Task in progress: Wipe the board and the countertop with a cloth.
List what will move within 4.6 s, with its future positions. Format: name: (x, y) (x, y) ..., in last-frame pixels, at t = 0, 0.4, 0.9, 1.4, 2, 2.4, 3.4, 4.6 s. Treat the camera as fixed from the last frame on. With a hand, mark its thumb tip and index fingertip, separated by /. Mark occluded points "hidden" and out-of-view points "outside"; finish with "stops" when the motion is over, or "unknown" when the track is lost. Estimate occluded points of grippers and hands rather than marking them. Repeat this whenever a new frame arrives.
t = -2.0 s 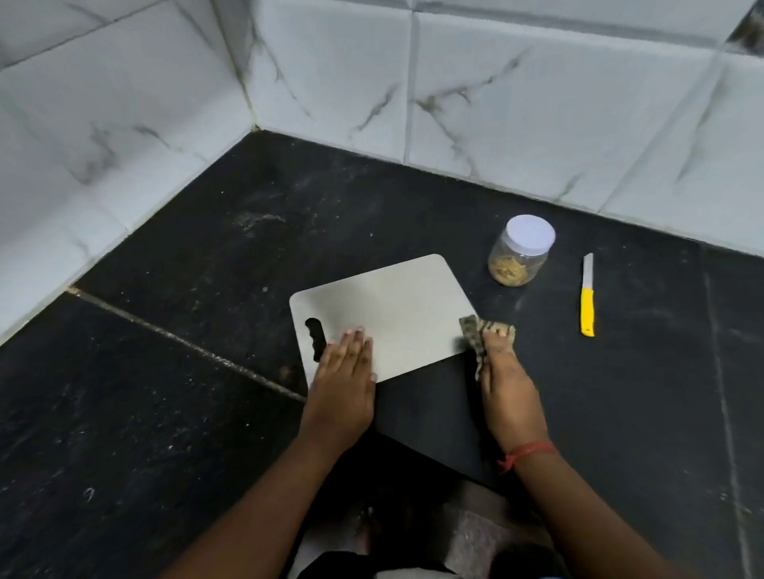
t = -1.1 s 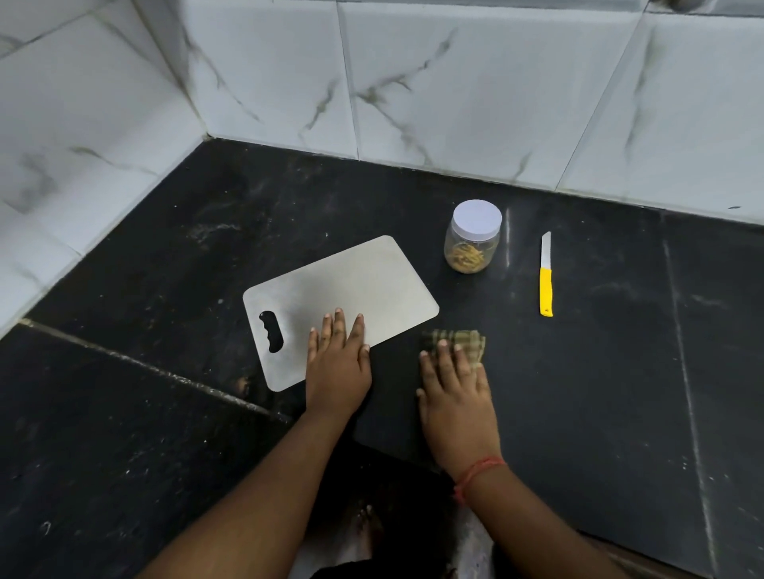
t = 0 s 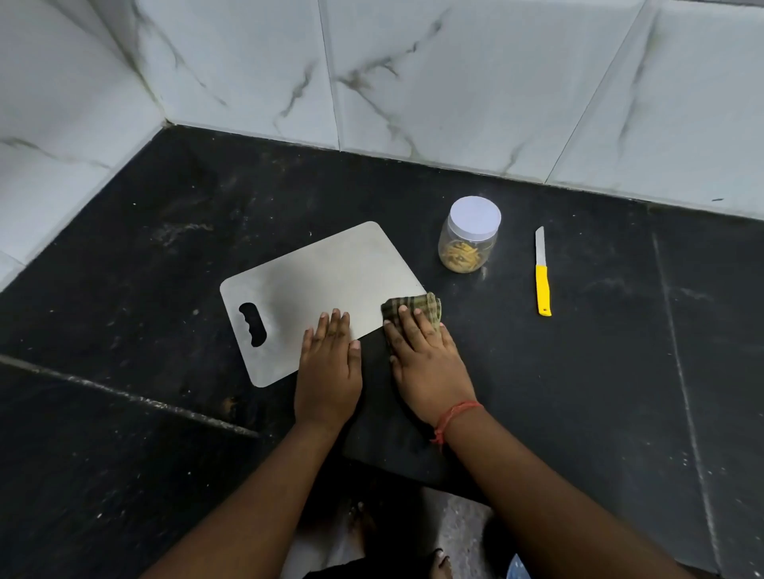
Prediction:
green checked cloth: (412, 312) (443, 299) (435, 330) (423, 289) (449, 309) (455, 367) (509, 407) (489, 289)
left hand: (351, 341)/(343, 314) (355, 344)/(347, 320) (355, 346)/(353, 328) (357, 344)/(352, 328) (357, 342)/(352, 326) (360, 342)/(352, 327) (394, 366)/(385, 338) (454, 350)/(442, 319)
right hand: (396, 358)/(392, 323) (422, 339)/(422, 308) (411, 381)/(410, 341) (403, 328)/(400, 293) (426, 360)/(423, 322) (426, 428)/(423, 382) (476, 464)/(475, 416) (461, 326)/(465, 296)

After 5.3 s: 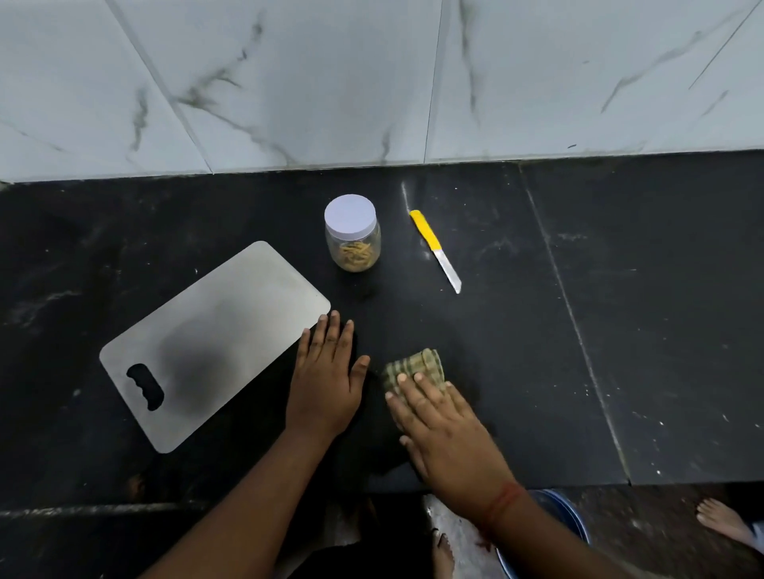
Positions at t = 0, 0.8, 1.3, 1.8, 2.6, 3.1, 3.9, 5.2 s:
green checked cloth: (414, 371) (490, 411) (483, 397) (453, 293) (510, 311) (500, 260) (586, 394) (586, 376)
left hand: (360, 354)/(346, 324) (434, 396)/(411, 358) (428, 400)/(403, 363) (414, 352)/(394, 319) (463, 330)/(450, 300) (460, 315)/(435, 286) (506, 363)/(477, 322) (522, 396)/(487, 345)
right hand: (408, 436)/(395, 392) (483, 479)/(464, 431) (468, 458)/(454, 411) (425, 340)/(424, 307) (489, 353)/(484, 321) (459, 295)/(457, 264) (533, 427)/(537, 382) (561, 424)/(546, 380)

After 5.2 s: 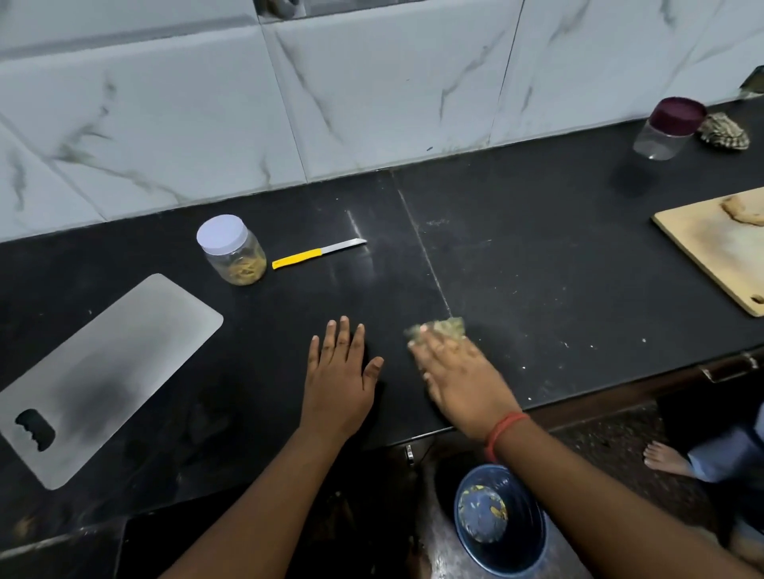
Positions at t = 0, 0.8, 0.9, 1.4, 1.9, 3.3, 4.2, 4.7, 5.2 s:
green checked cloth: (437, 331) (398, 257) (420, 253) (397, 250) (394, 280) (365, 192) stops
steel cutting board: (107, 375) (107, 375) (107, 375) (107, 375) (107, 375) (107, 375) (107, 375) (107, 372) (137, 374)
left hand: (375, 355)/(358, 323) (330, 308)/(321, 284) (332, 300)/(323, 279) (352, 275)/(341, 257) (360, 258)/(345, 246) (316, 278)/(298, 263) (74, 411)/(63, 400) outside outside/(20, 422)
right hand: (430, 378)/(417, 344) (379, 286)/(379, 266) (390, 273)/(397, 256) (383, 278)/(380, 256) (388, 258)/(393, 242) (331, 238)/(335, 211) (190, 319)/(216, 312) (191, 310)/(222, 307) (218, 325)/(225, 343)

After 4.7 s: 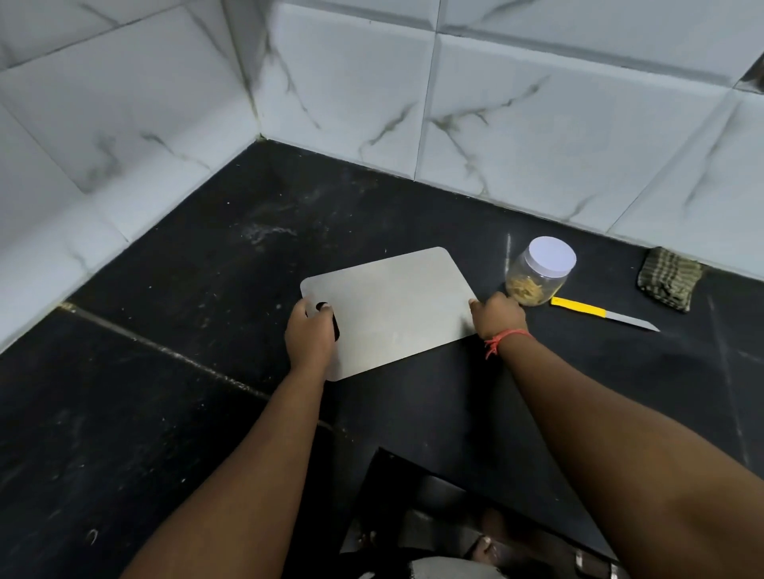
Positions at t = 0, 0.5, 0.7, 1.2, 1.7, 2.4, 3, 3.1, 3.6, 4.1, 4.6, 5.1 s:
steel cutting board: (390, 310) (417, 330) (465, 360) (591, 427) (601, 434) stops
clear jar with white lid: (541, 272) (541, 272) (541, 272) (541, 272) (541, 272) (541, 272) (541, 272) (541, 272) (543, 268) (581, 304) (616, 372) (613, 372)
yellow-handled knife: (604, 314) (604, 314) (604, 314) (604, 314) (604, 314) (604, 314) (604, 314) (604, 314) (601, 312) (631, 329) (683, 388) outside
left hand: (325, 306)/(318, 300) (319, 308)/(324, 311) (380, 317)/(374, 311) (506, 355)/(501, 351) (520, 370)/(506, 360) (546, 353)/(522, 317) (555, 300)/(509, 257) (563, 294)/(513, 251) (561, 294)/(533, 252) (592, 335)/(572, 283) (622, 411)/(609, 348) (604, 405)/(562, 336)
right hand: (473, 300)/(490, 310) (507, 333)/(501, 352) (560, 386)/(557, 410) (700, 494)/(714, 525) (706, 498)/(723, 519) (671, 420)/(682, 409) (608, 328)/(618, 313) (598, 317)/(604, 305) (602, 310)/(591, 303) (640, 332)/(637, 329) (688, 394)/(680, 383) outside

